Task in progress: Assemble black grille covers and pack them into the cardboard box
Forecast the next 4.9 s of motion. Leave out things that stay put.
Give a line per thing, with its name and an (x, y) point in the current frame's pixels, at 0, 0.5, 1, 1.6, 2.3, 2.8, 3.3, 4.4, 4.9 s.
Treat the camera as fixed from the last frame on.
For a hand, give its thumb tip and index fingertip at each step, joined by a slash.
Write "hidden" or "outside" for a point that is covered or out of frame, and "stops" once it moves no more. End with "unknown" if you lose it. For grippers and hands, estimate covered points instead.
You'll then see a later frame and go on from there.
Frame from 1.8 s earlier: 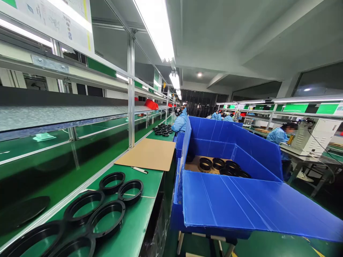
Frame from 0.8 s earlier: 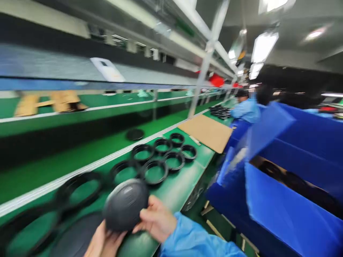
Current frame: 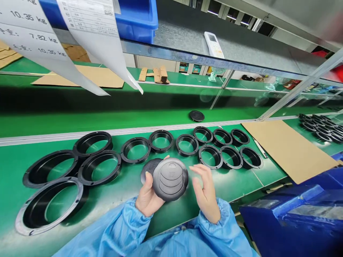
black round grille cover: (170, 179) (178, 183) (177, 183) (176, 181) (176, 182) (174, 179) (206, 158) (198, 170) (202, 175)
black round grille cover: (197, 116) (197, 116) (197, 116) (197, 116) (197, 116) (197, 116) (197, 116) (197, 116) (188, 120)
black flanged plastic ring: (211, 156) (211, 156) (211, 156) (211, 156) (211, 156) (211, 156) (211, 156) (199, 175) (197, 176)
left hand: (148, 171)/(165, 157) (156, 177)/(169, 161) (157, 176)/(168, 160) (155, 172)/(168, 160) (158, 173)/(168, 161) (153, 170)/(170, 166) (169, 179)/(181, 169) (180, 184)/(179, 190) unknown
right hand: (194, 179)/(189, 171) (189, 177)/(177, 175) (199, 175)/(183, 171) (199, 173)/(184, 171) (200, 173)/(184, 172) (175, 207)/(175, 179) (191, 176)/(205, 146) (191, 168)/(199, 151) unknown

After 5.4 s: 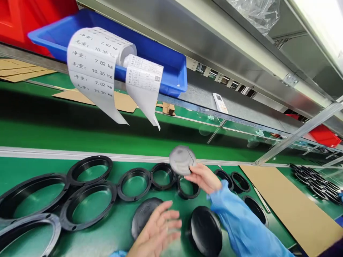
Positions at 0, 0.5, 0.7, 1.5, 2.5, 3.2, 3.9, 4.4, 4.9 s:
black round grille cover: (182, 161) (171, 250) outside outside (172, 248) (151, 226) (176, 203) (187, 180) (188, 188)
black round grille cover: (147, 217) (147, 217) (147, 217) (147, 217) (147, 217) (147, 217) (154, 227) (154, 236) (154, 236)
left hand: (160, 221)/(166, 200) (134, 224)/(164, 200) (142, 228)/(170, 213) (152, 215)/(177, 207) (147, 210)/(166, 201) (113, 197)/(117, 192) (153, 248)/(160, 218) (152, 238)/(156, 212) (153, 236)/(156, 211)
right hand: (185, 164)/(185, 168) (189, 238)/(187, 224) outside/(171, 220) (190, 232)/(174, 229) outside/(172, 229) (146, 243)/(163, 196) (168, 220)/(181, 179) (184, 188)/(192, 164) (186, 192)/(191, 170)

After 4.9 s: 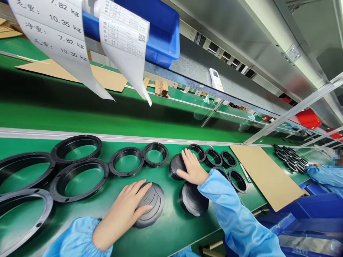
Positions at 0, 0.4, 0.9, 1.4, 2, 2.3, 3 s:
left hand: (147, 204)/(150, 185) (150, 202)/(151, 184) (150, 201)/(151, 184) (149, 202)/(151, 185) (149, 201)/(151, 184) (150, 201)/(152, 185) (151, 197)/(152, 182)
right hand: (178, 168)/(183, 149) (172, 161)/(175, 149) (179, 155)/(178, 153) (179, 151)/(177, 154) (196, 155)/(192, 151) (193, 169)/(190, 158) (190, 202)/(198, 174)

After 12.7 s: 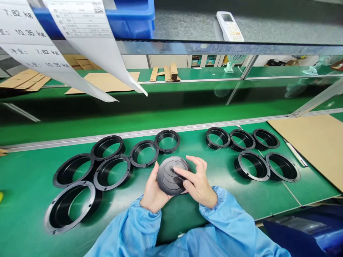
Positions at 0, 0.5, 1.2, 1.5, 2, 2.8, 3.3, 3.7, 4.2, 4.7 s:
black round grille cover: (174, 176) (174, 177) (176, 178) (175, 177) (173, 176) (175, 179) (175, 180) (173, 175) (163, 139) (175, 152)
black flanged plastic ring: (167, 141) (167, 141) (167, 141) (167, 141) (167, 141) (167, 141) (167, 141) (167, 141) (164, 143) (177, 155)
left hand: (161, 164)/(177, 164) (159, 165)/(177, 164) (162, 165)/(177, 162) (162, 164)/(176, 162) (161, 164)/(176, 164) (163, 165)/(177, 162) (163, 165)/(177, 162) (163, 166)/(176, 164) (160, 165)/(177, 167) (168, 169)/(176, 172)
right hand: (184, 181)/(175, 170) (191, 174)/(181, 166) (199, 171)/(183, 167) (198, 170)/(183, 167) (184, 183)/(174, 171) (197, 172)/(185, 166) (198, 170)/(187, 164) (173, 199)/(171, 172) (162, 153)/(163, 128) (172, 164)/(169, 140)

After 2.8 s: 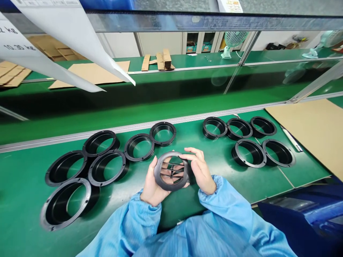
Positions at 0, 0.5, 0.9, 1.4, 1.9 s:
black round grille cover: (172, 171) (171, 172) (169, 168) (158, 132) (171, 144)
black flanged plastic ring: (163, 133) (163, 133) (163, 133) (157, 136) (171, 147)
left hand: (159, 158)/(174, 154) (158, 158)/(174, 155) (159, 159)/(172, 157) (156, 158)/(173, 159) (164, 161)/(173, 164)
right hand: (193, 163)/(181, 158) (195, 161)/(183, 156) (171, 190)/(168, 165) (158, 146)/(157, 120) (169, 156)/(164, 132)

